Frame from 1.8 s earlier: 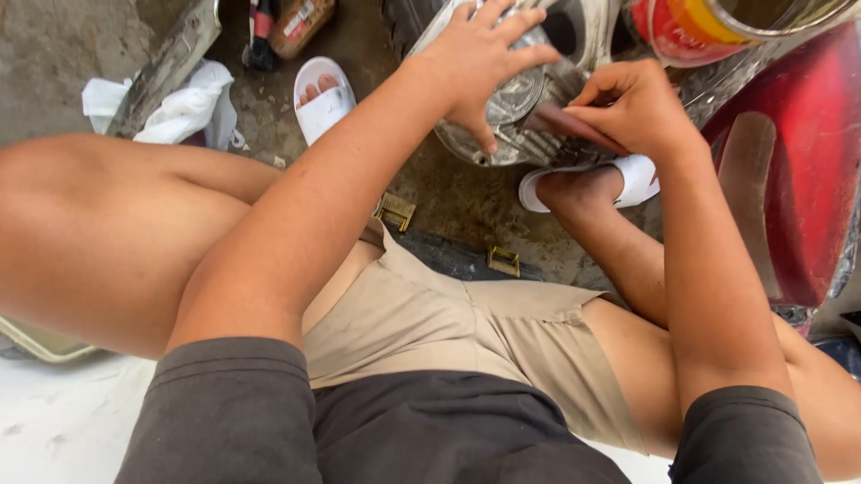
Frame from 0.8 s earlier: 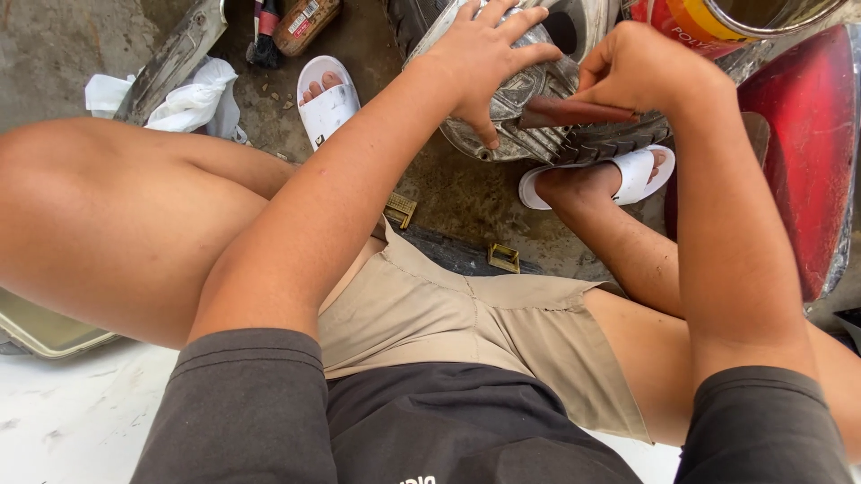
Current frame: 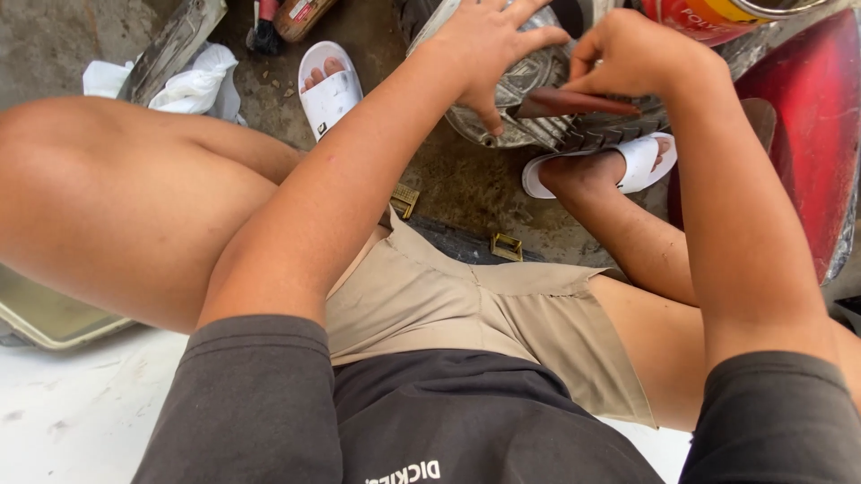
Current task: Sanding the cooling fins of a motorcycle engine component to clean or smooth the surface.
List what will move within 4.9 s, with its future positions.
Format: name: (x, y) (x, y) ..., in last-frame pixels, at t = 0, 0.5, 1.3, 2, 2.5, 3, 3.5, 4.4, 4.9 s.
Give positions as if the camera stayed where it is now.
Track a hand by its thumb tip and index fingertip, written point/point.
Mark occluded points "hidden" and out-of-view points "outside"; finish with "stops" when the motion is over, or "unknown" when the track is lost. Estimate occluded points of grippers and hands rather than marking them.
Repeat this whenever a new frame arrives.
finned silver engine cover: (515, 81) (521, 75) (525, 80) (526, 85) (520, 82) (534, 94) (528, 84) (524, 91) (519, 102)
folded reddish-brown sandpaper: (570, 104) (552, 128) (573, 104) (555, 92) (574, 129) (706, 126) (608, 153) (540, 187) (534, 202)
thin metal file with orange handle: hidden (635, 107) hidden hidden hidden (657, 208) (625, 229) (574, 252) (580, 256)
left hand: (484, 135)/(563, 30) (483, 132)/(559, 33) (491, 132)/(574, 28) (493, 138)/(552, 23) (490, 139)/(569, 34) (505, 136)/(566, 33) (494, 136)/(545, 43) (531, 94)/(540, 33) (528, 108)/(535, 41)
right hand: (575, 93)/(585, 94) (558, 111)/(571, 112) (565, 100)/(586, 96) (562, 77)/(591, 74) (561, 115)/(579, 119) (687, 132)/(691, 133) (621, 164)/(607, 170) (549, 204)/(545, 198) (550, 215)/(539, 203)

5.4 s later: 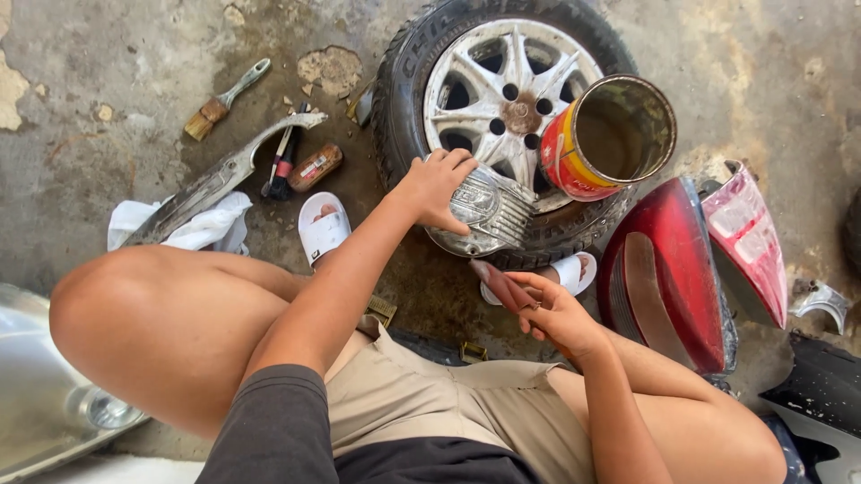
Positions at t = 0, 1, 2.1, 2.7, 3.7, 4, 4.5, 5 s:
finned silver engine cover: (482, 207) (485, 183) (482, 182) (483, 179) (486, 174) (485, 174) (488, 171) (492, 167)
folded reddish-brown sandpaper: (502, 286) (472, 244) (469, 244) (471, 240) (489, 229) (492, 227) (494, 223) (478, 227)
left hand: (466, 235)/(473, 163) (485, 180)/(470, 141) (485, 180)/(470, 141) (486, 178)/(471, 138) (486, 173)/(470, 135) (485, 170)/(469, 135) (486, 168)/(467, 132) (488, 162)/(468, 129)
right hand: (525, 311)/(510, 278) (472, 273)/(482, 234) (472, 278)/(463, 254) (478, 266)/(469, 243) (491, 252)/(482, 236) (491, 251)/(484, 235) (495, 247)/(486, 231) (483, 255)/(474, 237)

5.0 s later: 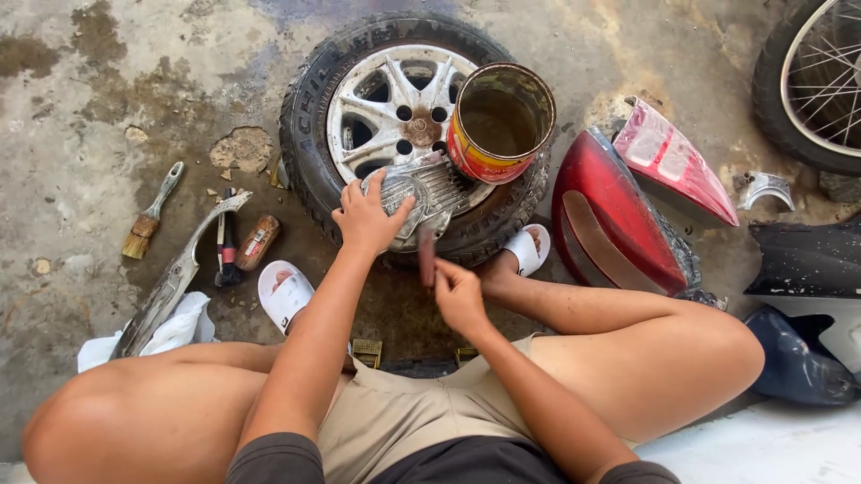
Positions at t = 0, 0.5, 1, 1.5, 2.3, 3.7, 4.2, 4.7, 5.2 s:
finned silver engine cover: (417, 196) (416, 195) (413, 194) (411, 193) (411, 194) (398, 201) (388, 210) (386, 208) (379, 204)
folded reddish-brown sandpaper: (426, 254) (423, 250) (433, 243) (432, 243) (422, 266) (444, 246) (438, 259) (431, 262) (451, 271)
left hand: (410, 195)/(383, 172) (409, 197)/(379, 173) (407, 193)/(377, 174) (408, 192)/(377, 172) (410, 194)/(379, 172) (419, 238)/(394, 177) (396, 261)/(378, 185) (395, 263)/(384, 187) (463, 239)/(422, 236)
right hand: (440, 278)/(426, 265) (433, 270)/(419, 260) (441, 263)/(429, 252) (444, 261)/(433, 251) (440, 281)/(430, 271) (458, 270)/(447, 255) (456, 281)/(448, 265) (448, 282)/(440, 263) (472, 277)/(466, 262)

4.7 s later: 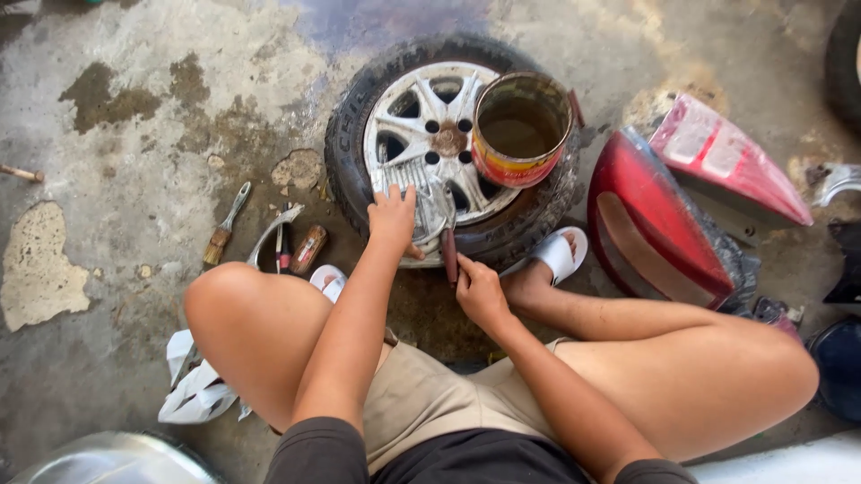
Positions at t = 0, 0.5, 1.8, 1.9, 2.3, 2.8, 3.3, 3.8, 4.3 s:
folded reddish-brown sandpaper: (449, 253) (465, 258) hidden hidden (463, 237) (446, 244) (416, 223) (421, 225) (446, 235)
thin metal file with orange handle: hidden (478, 250) (502, 240) (506, 232) (487, 235) (476, 236) (459, 260) (460, 255) (471, 252)
left hand: (419, 256)/(409, 187) (473, 227)/(441, 228) (471, 326)/(468, 328) (470, 312)/(465, 311) (470, 251)/(464, 233) (459, 243)/(449, 236) (420, 220)/(419, 217) (420, 220)/(421, 219) (448, 231)/(446, 225)
right hand: (464, 270)/(458, 254) (484, 265)/(479, 250) (497, 249)/(498, 245) (504, 244)/(505, 240) (469, 244)/(476, 239) (463, 244)/(459, 249) (469, 275)/(457, 257) (470, 268)/(460, 247) (474, 259)/(470, 235)

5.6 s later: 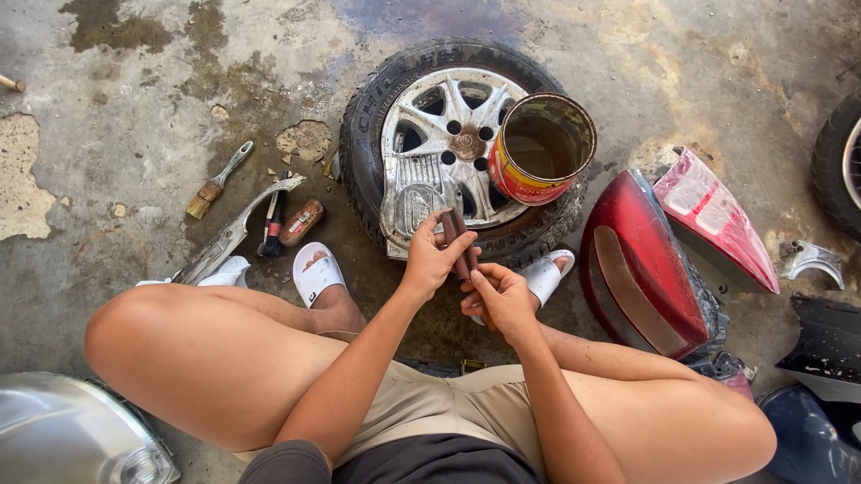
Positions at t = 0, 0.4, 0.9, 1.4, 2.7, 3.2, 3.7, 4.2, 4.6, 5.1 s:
folded reddish-brown sandpaper: (459, 242) (461, 246) (455, 245) (458, 243) (458, 242) (456, 244) (450, 188) (463, 200) (453, 199) (441, 208)
thin metal file with orange handle: hidden hidden (472, 265) (475, 262) hidden hidden (481, 235) (485, 255) (475, 247) (469, 248)
left hand: (469, 234)/(452, 213) (469, 240)/(466, 206) (474, 237)/(460, 233) (477, 236)/(463, 234) (464, 233)/(470, 223) (464, 229)/(467, 222) (451, 170)/(455, 168) (474, 193)/(468, 207) (463, 191)/(464, 193) (448, 192)/(449, 190)
right hand: (478, 274)/(471, 267) (484, 268)/(476, 259) (475, 274)/(476, 258) (477, 269)/(474, 255) (474, 259)/(472, 254) (468, 262)/(474, 257) (537, 124)/(540, 130) (468, 180)/(462, 199) (551, 172)/(564, 183) (470, 131)/(459, 135)

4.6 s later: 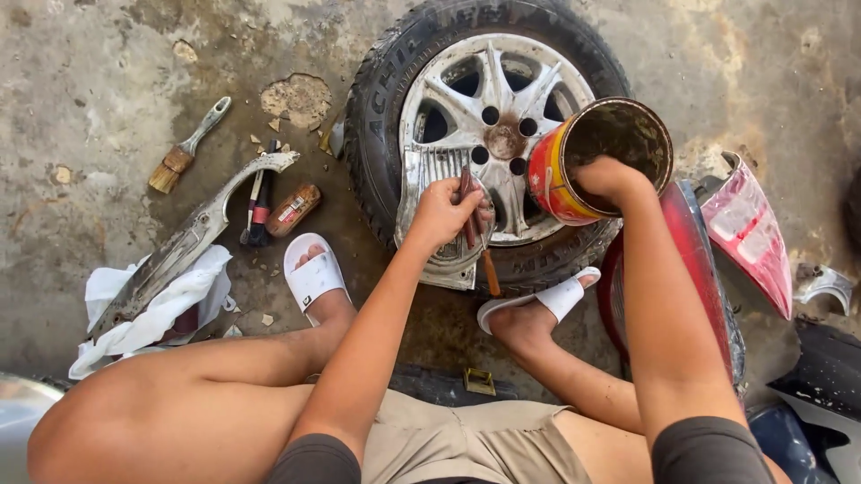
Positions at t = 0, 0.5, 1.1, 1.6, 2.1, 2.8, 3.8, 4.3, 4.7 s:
finned silver engine cover: (433, 202) (433, 202) (433, 202) (433, 202) (433, 202) (437, 180) (442, 173) stops
folded reddish-brown sandpaper: (470, 202) (453, 208) (454, 201) (458, 202) (455, 207) (487, 244) (467, 236) stops
left hand: (482, 196)/(482, 196) (464, 192)/(464, 186) (461, 186)/(462, 184) (468, 189)/(473, 177) (454, 196)/(435, 149) (445, 222)/(452, 190) (446, 230)/(463, 181) stops
right hand: (575, 172)/(585, 183) (512, 143)/(494, 140) (471, 226)/(476, 209) (480, 212)/(470, 207) (474, 223)/(469, 217) (496, 260)/(494, 240) (476, 244)/(475, 222) (478, 238)/(477, 216) (475, 246)/(474, 224)

